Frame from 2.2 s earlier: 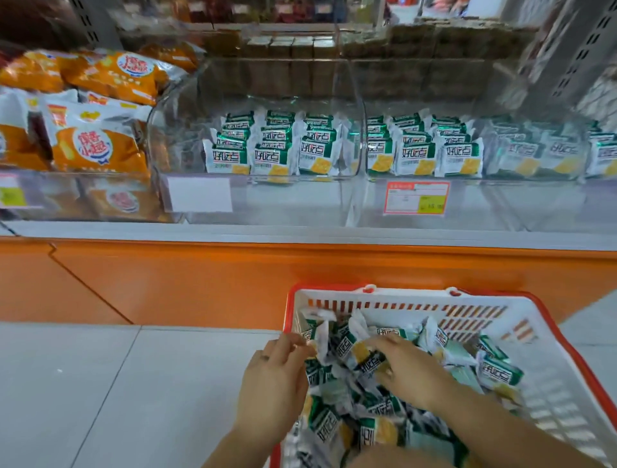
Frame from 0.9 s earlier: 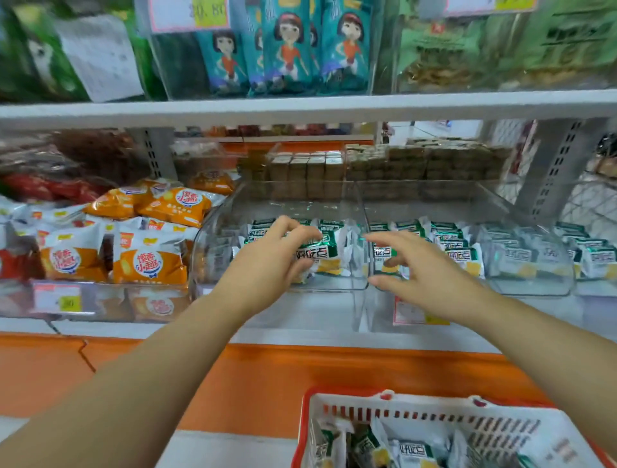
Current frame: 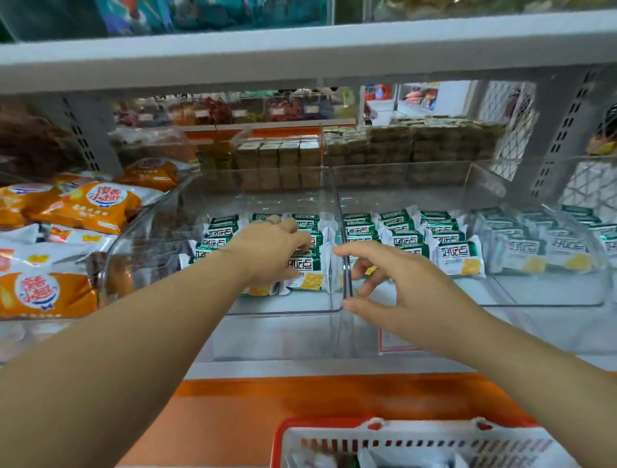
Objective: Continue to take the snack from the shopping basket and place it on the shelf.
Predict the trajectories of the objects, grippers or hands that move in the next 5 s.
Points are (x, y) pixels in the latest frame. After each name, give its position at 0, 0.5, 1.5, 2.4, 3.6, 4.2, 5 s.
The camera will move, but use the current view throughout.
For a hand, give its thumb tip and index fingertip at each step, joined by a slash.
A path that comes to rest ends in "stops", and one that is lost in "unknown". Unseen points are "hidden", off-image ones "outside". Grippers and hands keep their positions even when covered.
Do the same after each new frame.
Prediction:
green and white cracker packet: hidden outside outside (475, 274) (368, 272) stops
left hand: (301, 269)/(307, 241) (314, 403)/(322, 384) outside (368, 281)/(371, 233) (363, 315)/(355, 303) outside outside/(377, 445)
right hand: (337, 303)/(329, 251) (380, 419)/(375, 404) outside (470, 258)/(470, 236) (396, 274)/(376, 269) outside outside

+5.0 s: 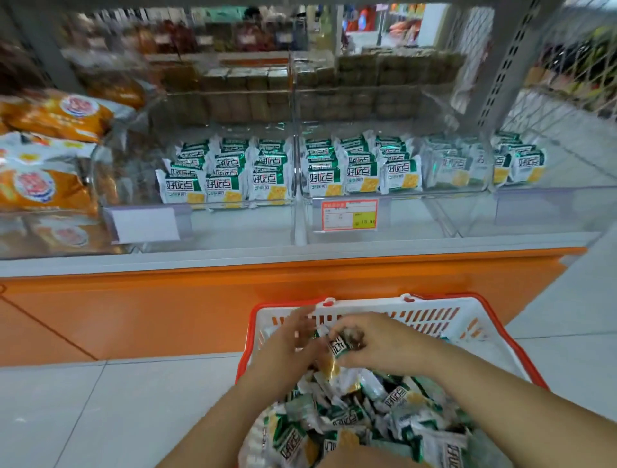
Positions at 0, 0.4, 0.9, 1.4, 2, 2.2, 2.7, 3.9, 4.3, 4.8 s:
green and white cracker packet: (335, 351) (355, 219) (380, 177) (361, 183) stops
green and white cracker packet: hidden hidden hidden hidden hidden hidden (327, 366) (414, 178) (405, 182) (402, 176)
left hand: (331, 336)/(324, 303) (341, 212)/(342, 176) (304, 178)/(305, 150) (303, 180)/(304, 159) (308, 215)/(310, 185) (334, 297)/(341, 278) (340, 375)/(334, 353) (417, 177)/(416, 162) (403, 181)/(400, 168) (440, 152)/(452, 138)
right hand: (330, 354)/(320, 336) (352, 229)/(363, 194) (383, 182)/(386, 162) (366, 181)/(372, 161) (387, 164)/(377, 158) (400, 263)/(389, 260) (439, 362)/(427, 344) (487, 224)/(480, 188) (485, 226)/(479, 188) (491, 245)/(473, 235)

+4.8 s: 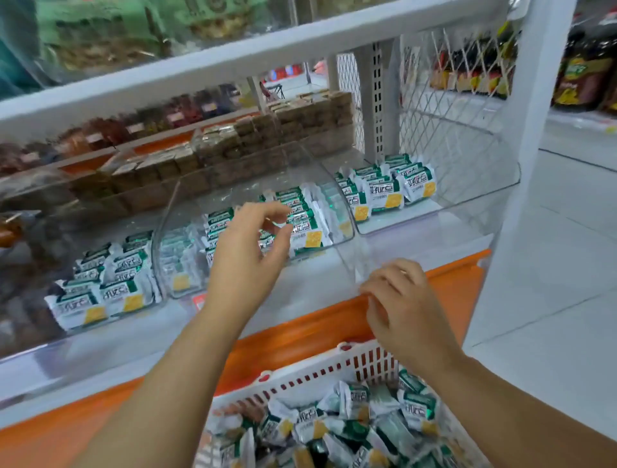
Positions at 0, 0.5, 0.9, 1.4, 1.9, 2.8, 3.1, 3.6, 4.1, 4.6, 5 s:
green and white cracker packet: (355, 400) (355, 400) (352, 411) (321, 386) (349, 236) (363, 219) stops
green and white cracker packet: hidden hidden hidden hidden hidden hidden hidden (419, 430) (397, 440) (354, 347) (398, 210)
left hand: (286, 225)/(291, 211) (278, 434)/(279, 404) (288, 448)/(286, 410) (312, 397)/(309, 355) (329, 245)/(321, 209) (339, 239)/(348, 240) (334, 239)/(340, 235) (359, 442)/(364, 427) (368, 467)/(372, 444) (335, 326)/(344, 321) (386, 207)/(388, 196)
right hand: (374, 294)/(359, 286) (361, 414)/(350, 379) (365, 416)/(346, 382) (321, 387)/(313, 362) (363, 235)/(355, 215) (363, 220)/(359, 194) (367, 191)/(363, 179) (409, 421)/(395, 406) (399, 447)/(374, 421) (355, 332)/(356, 302) (429, 195)/(426, 174)

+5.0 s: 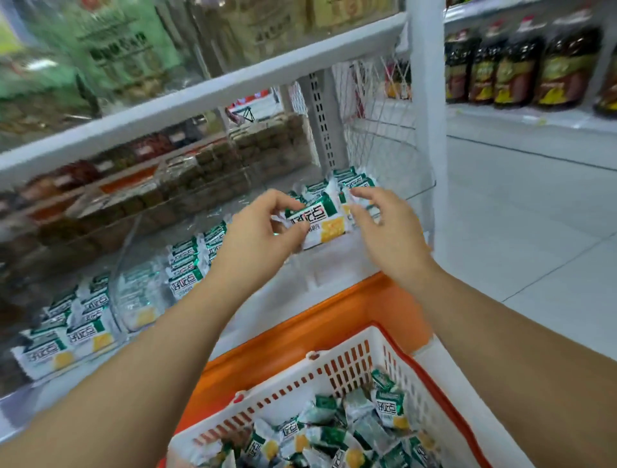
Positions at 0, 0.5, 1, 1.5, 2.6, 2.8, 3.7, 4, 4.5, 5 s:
green and white cracker packet: (316, 221) (344, 209) (344, 212) stops
green and white cracker packet: (390, 408) (390, 408) (390, 408) (390, 408) (372, 393) (367, 342) (367, 183) (378, 195) (373, 196) (370, 200)
left hand: (308, 219)/(305, 210) (336, 209)/(333, 198) (337, 211)/(329, 198) (325, 270)/(335, 266) (328, 431)/(333, 399) (335, 364)/(333, 327) (364, 188)/(358, 172) (375, 198)/(371, 186) (371, 195)/(364, 184) (315, 309)/(324, 303)
right hand: (351, 203)/(348, 186) (377, 204)/(373, 212) (380, 205)/(372, 212) (361, 322)/(354, 317) (374, 402)/(356, 371) (370, 351)/(352, 324) (404, 210)/(398, 196) (407, 208)/(398, 195) (409, 205)/(399, 194) (371, 320)/(369, 303)

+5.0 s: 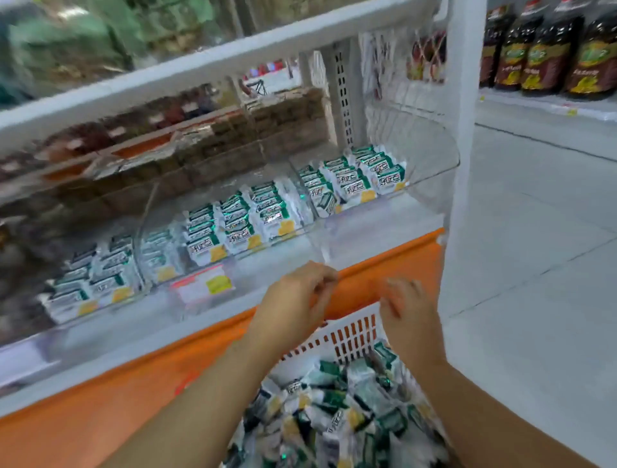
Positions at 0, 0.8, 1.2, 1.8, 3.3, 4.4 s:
green and white cracker packet: hidden (369, 435) (336, 367) (332, 282) (401, 180) (397, 181)
left hand: (331, 281)/(339, 276) (317, 449)/(321, 433) (312, 353)/(323, 358) (353, 285)/(346, 257) (396, 186)/(386, 172) (318, 418)/(322, 406)
right hand: (383, 297)/(381, 281) (375, 443)/(364, 426) (336, 342)/(328, 345) (343, 254)/(342, 227) (416, 217)/(438, 166) (352, 416)/(357, 415)

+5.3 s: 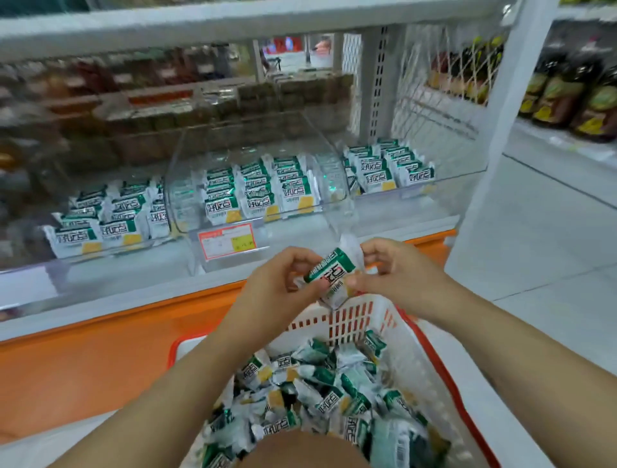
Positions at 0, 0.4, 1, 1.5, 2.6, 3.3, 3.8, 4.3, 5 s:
green and white cracker packet: (334, 275) (408, 157) (393, 183) (390, 184) (382, 185) (382, 185) (382, 185) hidden hidden
green and white cracker packet: hidden hidden hidden hidden (319, 394) (271, 308) (337, 263) (391, 161) (355, 194)
left hand: (328, 279)/(326, 263) (395, 164)/(396, 143) (383, 183)/(383, 174) (381, 181)/(375, 172) (276, 385)/(282, 356) (259, 289)/(283, 303) (336, 261)/(336, 237) (346, 172)/(345, 146) (344, 172)/(347, 148)
right hand: (339, 281)/(342, 264) (426, 217)/(440, 184) (432, 210)/(439, 170) (428, 210)/(444, 165) (317, 377)/(312, 377) (281, 305)/(280, 313) (360, 253)/(326, 218) (400, 163)/(399, 144) (360, 193)/(354, 176)

